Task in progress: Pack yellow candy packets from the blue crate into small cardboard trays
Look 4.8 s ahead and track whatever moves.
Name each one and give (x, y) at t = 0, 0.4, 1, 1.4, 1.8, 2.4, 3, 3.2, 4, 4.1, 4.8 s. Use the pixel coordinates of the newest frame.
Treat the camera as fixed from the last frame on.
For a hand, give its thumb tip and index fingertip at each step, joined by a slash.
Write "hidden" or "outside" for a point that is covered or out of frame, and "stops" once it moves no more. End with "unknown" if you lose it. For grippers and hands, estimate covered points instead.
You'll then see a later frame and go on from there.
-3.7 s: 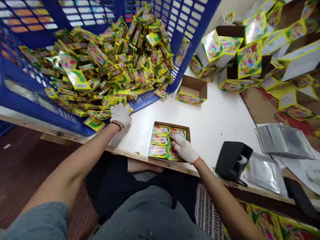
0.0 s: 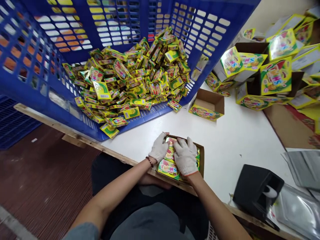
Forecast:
yellow candy packet: (118, 121) (118, 121) (116, 122) (190, 156) (191, 161) (191, 161) hidden hidden hidden hidden hidden
yellow candy packet: (131, 113) (131, 113) (131, 113) (131, 113) (136, 112) (137, 114) (179, 144) (195, 152) hidden hidden hidden
yellow candy packet: hidden hidden hidden hidden hidden hidden (134, 125) (134, 125) (175, 145) (188, 151) (185, 151)
left hand: (168, 143)/(169, 134) (170, 139)/(171, 135) (121, 125)/(121, 121) (181, 169)/(184, 158) (137, 121)/(135, 112) (142, 124)/(138, 114) (177, 144)/(176, 142) (158, 132)/(155, 124) (174, 149)/(170, 129) (181, 157)/(185, 138) (183, 151)/(189, 144)
right hand: (175, 151)/(172, 142) (178, 151)/(184, 138) (181, 151)/(181, 142) (191, 153)/(191, 143) (183, 169)/(183, 171) (190, 162)/(191, 168) (184, 141)/(179, 137) (194, 148)/(188, 145) (184, 152)/(182, 153) (191, 147)/(185, 145) (201, 144)/(198, 146)

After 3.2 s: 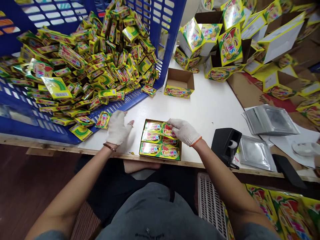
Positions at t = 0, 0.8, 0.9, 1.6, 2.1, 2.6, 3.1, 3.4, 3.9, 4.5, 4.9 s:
yellow candy packet: (103, 120) (146, 128) (157, 131) (157, 132) hidden hidden hidden hidden hidden hidden hidden
yellow candy packet: hidden hidden hidden hidden hidden hidden hidden (116, 100) (107, 116) (133, 124) (148, 136)
left hand: (133, 122)/(128, 114) (151, 133)/(143, 115) (158, 138)/(157, 120) (161, 132)/(165, 125) (177, 142)/(180, 131) (178, 146)/(178, 133) (115, 100)/(113, 94) (114, 106)/(114, 105) (115, 120)/(105, 113) (136, 121)/(131, 116) (113, 113)/(110, 104)
right hand: (169, 128)/(163, 126) (162, 134)/(160, 135) (164, 127)/(161, 127) (175, 123)/(173, 125) (193, 119)/(188, 115) (182, 121)/(175, 118) (151, 146)/(149, 133) (155, 140)/(152, 126) (150, 143)/(148, 147) (150, 134)/(150, 126) (150, 132)/(149, 135)

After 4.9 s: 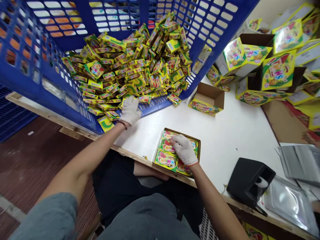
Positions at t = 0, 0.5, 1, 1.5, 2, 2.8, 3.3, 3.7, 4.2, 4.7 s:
yellow candy packet: (127, 102) (154, 114) (170, 134) (167, 133) hidden hidden hidden hidden hidden hidden
yellow candy packet: hidden (126, 108) (130, 108) (133, 119) (133, 124) (150, 130) (163, 134) (174, 147) stops
left hand: (140, 112)/(139, 104) (157, 114)/(159, 114) (139, 112)/(132, 104) (141, 122)/(136, 118) (165, 133)/(167, 133) (146, 131)/(148, 126) (164, 134)/(161, 130) (169, 152)/(174, 142) (171, 156)/(176, 149) (171, 161)/(174, 151)
right hand: (172, 140)/(169, 143) (172, 136)/(171, 129) (175, 131)/(172, 133) (170, 132)/(168, 132) (169, 130)/(168, 133) (180, 135)/(180, 123) (177, 141)/(175, 132) (184, 158)/(186, 163) (182, 154)/(181, 155) (184, 160)/(182, 156)

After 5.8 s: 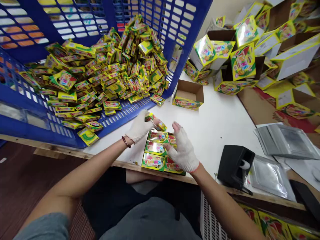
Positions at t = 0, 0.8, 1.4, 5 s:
yellow candy packet: hidden (118, 107) (157, 127) hidden
left hand: (159, 120)/(152, 118) (119, 117)/(118, 108) (154, 131)/(155, 120) unknown
right hand: (168, 143)/(170, 124) (171, 150)/(169, 149) (183, 141)/(183, 132) unknown

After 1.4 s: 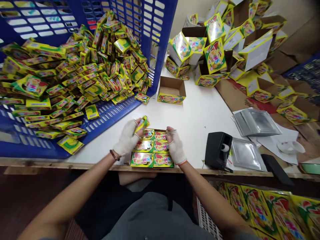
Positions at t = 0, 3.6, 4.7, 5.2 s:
cardboard tray of candy packets: (153, 149) (153, 149) (150, 157) (145, 148)

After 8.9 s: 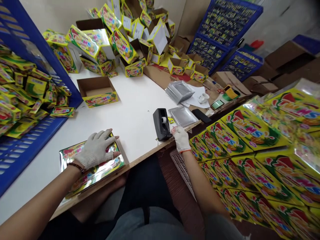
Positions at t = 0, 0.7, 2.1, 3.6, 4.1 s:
cardboard tray of candy packets: (93, 163) (94, 164) (93, 164) (107, 140) (105, 142)
clear plastic sheet: (93, 162) (94, 163) (95, 163) (107, 139) (107, 140)
left hand: (119, 151)/(117, 137) (121, 153)/(119, 138) (104, 159)/(106, 145) (111, 156)/(119, 153) (111, 157)/(116, 155)
right hand: (171, 131)/(172, 133) (169, 148)/(172, 151) (120, 162)/(116, 150) (171, 143)/(172, 146) (153, 154)/(157, 158)

